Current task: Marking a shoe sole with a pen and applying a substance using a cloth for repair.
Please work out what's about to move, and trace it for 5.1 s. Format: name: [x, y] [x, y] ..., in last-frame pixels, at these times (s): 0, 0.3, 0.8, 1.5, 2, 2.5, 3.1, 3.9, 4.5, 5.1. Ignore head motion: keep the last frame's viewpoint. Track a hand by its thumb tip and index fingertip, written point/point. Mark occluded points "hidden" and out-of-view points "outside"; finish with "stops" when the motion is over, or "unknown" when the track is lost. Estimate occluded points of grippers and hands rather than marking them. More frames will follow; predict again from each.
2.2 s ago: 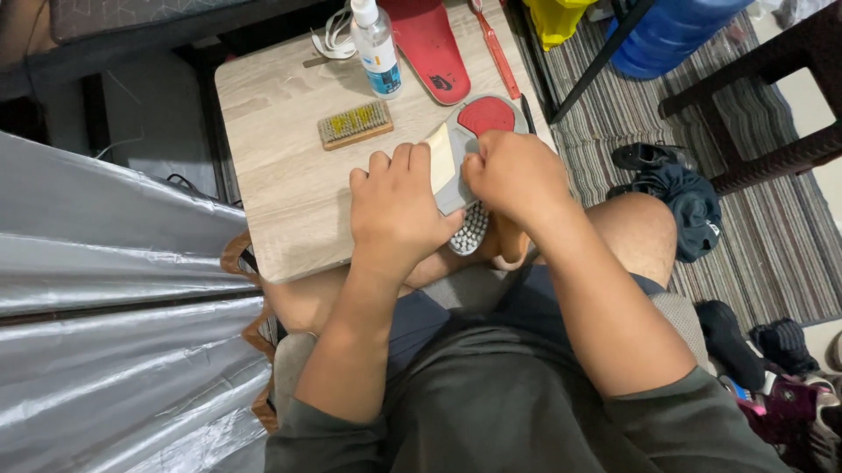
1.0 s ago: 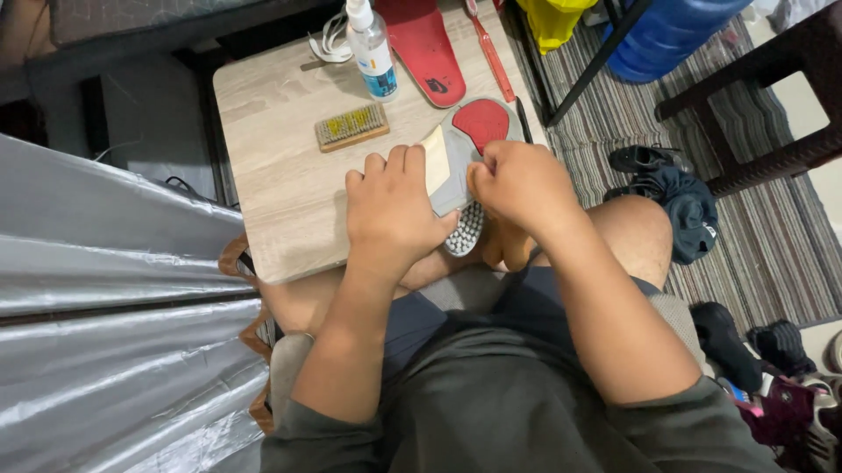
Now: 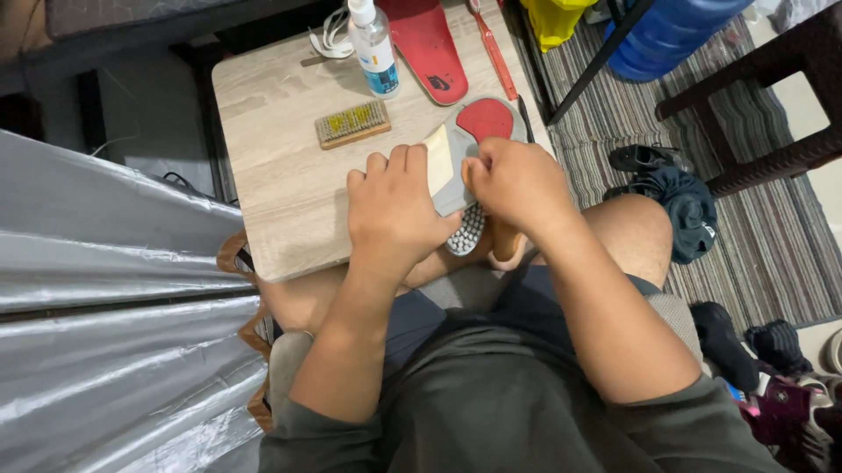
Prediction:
right hand: [471, 163]/[488, 177] [475, 180]/[492, 196] [473, 179]/[491, 194] [464, 172]/[485, 188] [461, 161]/[482, 178] [464, 174]/[483, 191] [472, 173]/[492, 193] [468, 166]/[485, 181] [466, 169]/[483, 184] [467, 174]/[482, 189]

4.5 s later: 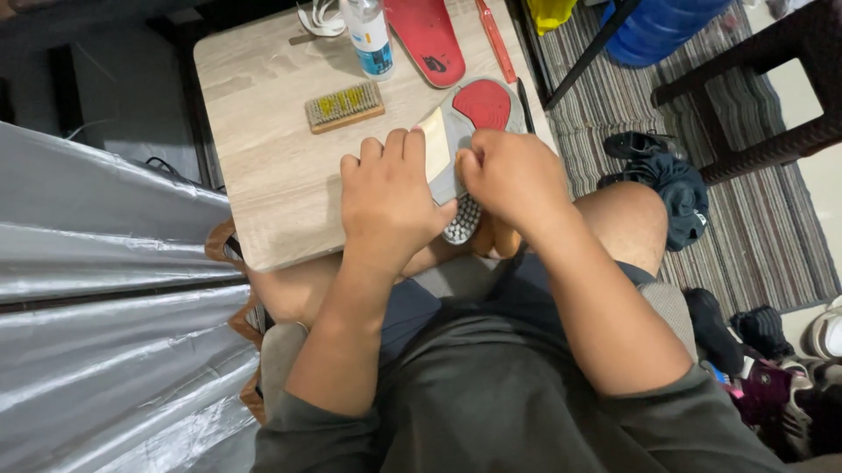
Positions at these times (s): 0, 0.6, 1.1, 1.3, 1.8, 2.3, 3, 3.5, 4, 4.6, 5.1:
orange cloth: [497, 235] [500, 237] [495, 246] [498, 243] [502, 250] [495, 249] [497, 231] [510, 219] [503, 225] [503, 186] [499, 233]
right hand: [464, 154]/[482, 170] [465, 159]/[480, 175] [463, 169]/[479, 187] [460, 156]/[471, 171] [462, 162]/[469, 176] [465, 177]/[474, 190] [467, 151]/[478, 169] [482, 142]/[494, 161] [481, 135]/[500, 155] [503, 133]/[504, 104] [485, 164]/[480, 155]

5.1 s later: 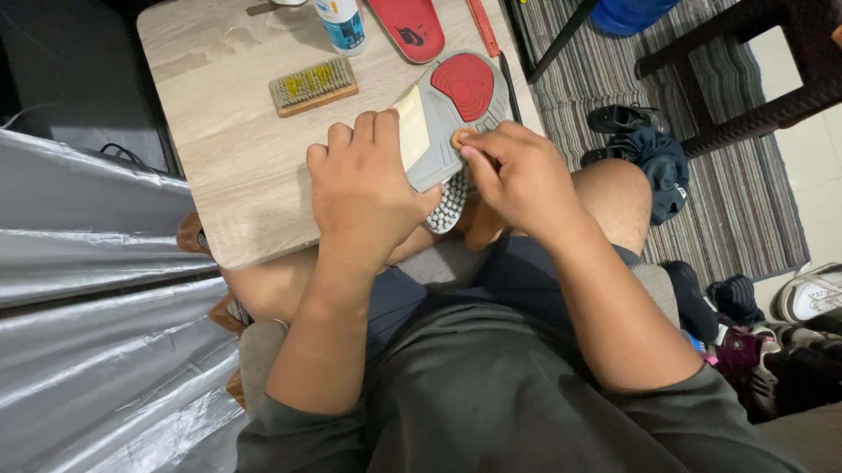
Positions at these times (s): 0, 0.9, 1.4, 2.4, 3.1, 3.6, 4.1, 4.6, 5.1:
orange cloth: [483, 223] [479, 230] [483, 237] [459, 231] [448, 241] [446, 242] [413, 171] [412, 181] [433, 170]
Nike sneaker with grey and red sole: [418, 135] [417, 134] [419, 135] [402, 145] stops
left hand: [438, 188]/[392, 129] [437, 187]/[390, 126] [435, 192]/[390, 122] [406, 215]/[351, 126] [406, 217]/[354, 134] stops
right hand: [466, 150]/[461, 140] [468, 165]/[464, 157] [473, 167]/[464, 159] [439, 154]/[434, 144] [440, 153]/[428, 145] [428, 160]/[419, 155] [416, 177]/[410, 174] [410, 191]/[402, 185] [431, 174]/[425, 169]

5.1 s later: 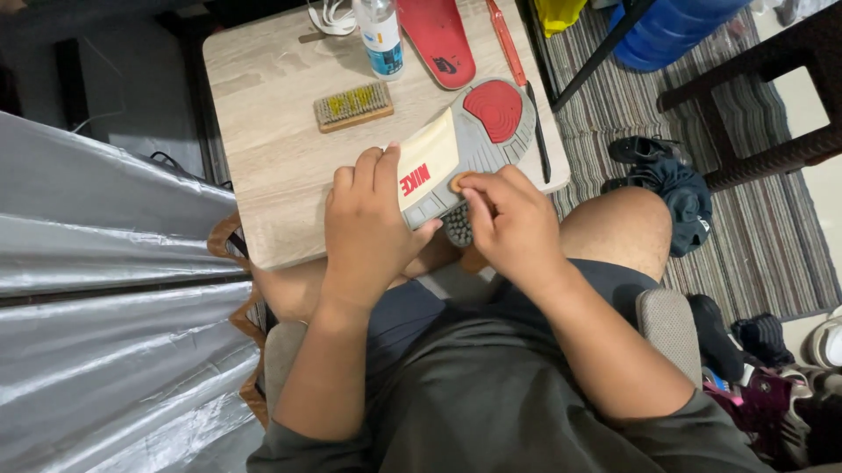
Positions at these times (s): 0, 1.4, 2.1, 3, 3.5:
orange cloth: [463, 184] [549, 230] [523, 247] [556, 300] [534, 203]
left hand: [432, 224]/[394, 151] [430, 231]/[392, 144] [523, 255]/[491, 202] [501, 246]/[498, 247] [497, 237]/[456, 191]
right hand: [461, 187]/[456, 183] [574, 186]/[534, 193] [532, 236]/[532, 232] [636, 343]/[596, 333] [524, 209]/[512, 230]

